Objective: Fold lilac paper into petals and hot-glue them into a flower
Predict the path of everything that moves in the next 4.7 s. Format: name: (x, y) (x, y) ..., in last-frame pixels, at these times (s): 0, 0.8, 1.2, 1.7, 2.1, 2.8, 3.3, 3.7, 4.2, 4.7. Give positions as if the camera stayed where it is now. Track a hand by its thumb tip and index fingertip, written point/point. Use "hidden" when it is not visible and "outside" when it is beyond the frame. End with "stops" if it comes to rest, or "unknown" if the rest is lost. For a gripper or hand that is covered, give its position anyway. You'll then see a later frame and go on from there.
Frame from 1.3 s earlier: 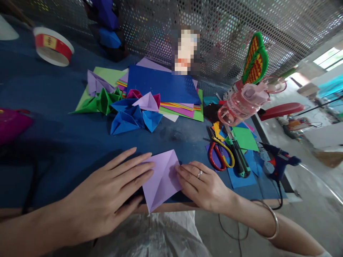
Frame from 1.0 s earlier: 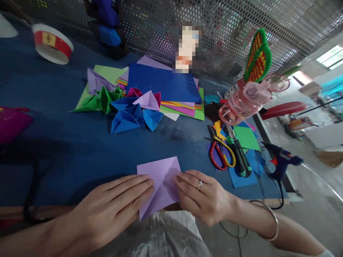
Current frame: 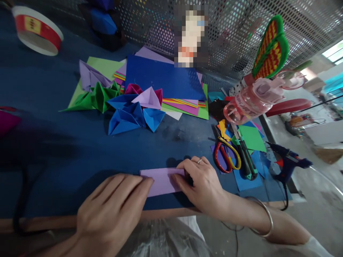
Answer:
lilac paper square: (162, 181) (161, 178) (161, 177) (161, 177) (161, 175) (161, 174) (161, 173) (161, 172) (160, 176) (161, 175)
left hand: (144, 188)/(154, 182) (158, 211)/(166, 189) (159, 210)/(167, 187) (160, 210)/(165, 188) (156, 216)/(165, 190) (164, 220)/(164, 189) (166, 217)/(164, 186) (164, 213)/(164, 185) (154, 219)/(162, 198) (157, 214)/(161, 196)
right hand: (176, 174)/(177, 173) (176, 171)/(178, 174) (176, 169)/(179, 174) (176, 171)/(179, 163) (178, 171)/(178, 158) (175, 199)/(167, 189) (177, 207)/(167, 190) (177, 202)/(168, 187) (178, 203)/(168, 189) (176, 209)/(165, 193)

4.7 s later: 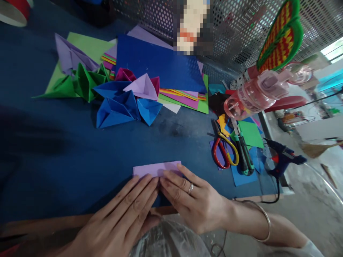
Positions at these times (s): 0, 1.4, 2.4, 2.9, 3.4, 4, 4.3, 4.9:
lilac paper square: (157, 172) (159, 173) (152, 180) (148, 202) (158, 195) (162, 186) (161, 186) (160, 179)
left hand: (152, 212)/(157, 194) (153, 210)/(162, 189) (101, 217)/(126, 194) (138, 187)/(148, 160) (147, 183)/(164, 158) (148, 197)/(152, 184) (145, 221)/(155, 191) (142, 189)/(143, 180)
right hand: (173, 206)/(162, 190) (174, 207)/(169, 196) (174, 193)/(164, 185) (164, 202)/(152, 194) (167, 216)/(172, 216) (180, 204)/(179, 187) (182, 202)/(174, 188) (176, 189)/(178, 185)

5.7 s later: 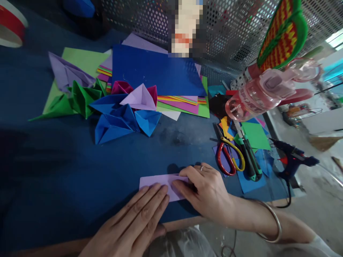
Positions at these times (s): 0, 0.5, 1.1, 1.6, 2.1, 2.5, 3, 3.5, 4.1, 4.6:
lilac paper square: (163, 186) (163, 185) (164, 186) (165, 187) (163, 189) (166, 188) (179, 144) (177, 154) (180, 160) (173, 174)
left hand: (160, 222)/(171, 202) (159, 221)/(169, 202) (163, 223)/(168, 199) (159, 225)/(172, 200) (148, 205)/(140, 167) (161, 198)/(164, 184) (184, 159)/(175, 141) (184, 171)/(178, 151) (185, 177)/(179, 150) (176, 176)/(163, 171)
right hand: (176, 181)/(180, 179) (175, 180)/(180, 178) (179, 181)/(179, 180) (174, 187)/(177, 174) (169, 191)/(182, 180) (173, 185)/(182, 176) (187, 145)/(192, 137) (186, 158)/(195, 151) (186, 158)/(195, 154) (176, 173)/(190, 163)

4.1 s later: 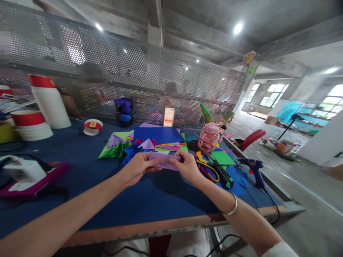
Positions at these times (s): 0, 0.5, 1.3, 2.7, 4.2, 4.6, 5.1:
lilac paper square: (165, 161) (164, 176) (168, 182) (167, 182) (163, 183) (159, 184) (168, 169)
left hand: (165, 160)/(165, 158) (164, 172)/(158, 176) (150, 190)/(169, 192) (150, 204)/(166, 196) (133, 212)/(154, 198) (153, 173)/(161, 170) (161, 171)/(170, 157)
right hand: (168, 159)/(174, 162) (165, 172)/(175, 172) (169, 180)/(171, 180) (177, 185)/(178, 175) (175, 200)/(168, 197) (163, 188)/(161, 176) (167, 165)/(165, 164)

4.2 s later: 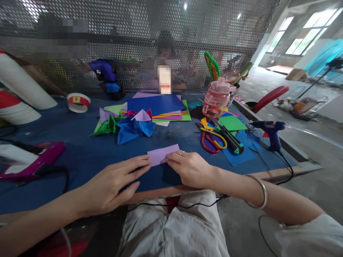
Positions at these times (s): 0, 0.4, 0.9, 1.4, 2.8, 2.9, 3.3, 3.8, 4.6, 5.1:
lilac paper square: (163, 155) (158, 156) (165, 141) (156, 136) (152, 136) (152, 135) (150, 135) (146, 130) (139, 128) (137, 126)
scissors with red and yellow handles: (211, 138) (211, 138) (211, 138) (211, 138) (211, 138) (211, 138) (211, 138) (205, 136) (163, 145) (168, 145)
left hand: (134, 183)/(154, 170) (145, 148)/(156, 143) (155, 145)/(165, 128) (156, 135)/(158, 132) (159, 136)/(157, 133) (159, 135)/(159, 133) (159, 136)/(158, 133) (156, 135)/(155, 130) (149, 129)/(149, 124) (149, 131)/(147, 125)
right hand: (177, 169)/(170, 166) (163, 160)/(160, 148) (162, 137)/(161, 136) (168, 122)/(163, 128) (161, 133)/(167, 139) (162, 132)/(166, 139) (179, 133)/(176, 134) (210, 141)/(209, 129) (159, 152)/(166, 135) (161, 153)/(169, 137)

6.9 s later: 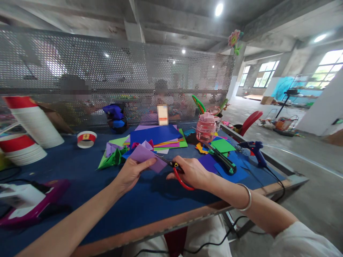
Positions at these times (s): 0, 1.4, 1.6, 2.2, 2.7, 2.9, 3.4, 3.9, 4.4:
lilac paper square: (148, 158) (148, 159) (148, 159) (151, 161) (151, 161) (150, 157) (150, 157) (152, 155) (158, 158)
scissors with red and yellow handles: (176, 170) (176, 170) (176, 171) (177, 171) (178, 170) (190, 156) (202, 155) stops
left hand: (158, 160)/(154, 155) (158, 161)/(155, 157) (159, 162)/(156, 157) (160, 164)/(157, 159) (160, 162)/(157, 160) (159, 160)/(155, 156) (158, 159)/(155, 155) (161, 160)/(160, 160) (147, 148)/(154, 152)
right hand: (167, 177)/(173, 165) (164, 188)/(174, 165) (164, 185)/(174, 166) (165, 181)/(174, 166) (168, 173)/(175, 163) (186, 155)/(190, 152) (174, 158)/(173, 160) (165, 156)/(170, 163) (174, 157)/(173, 160)

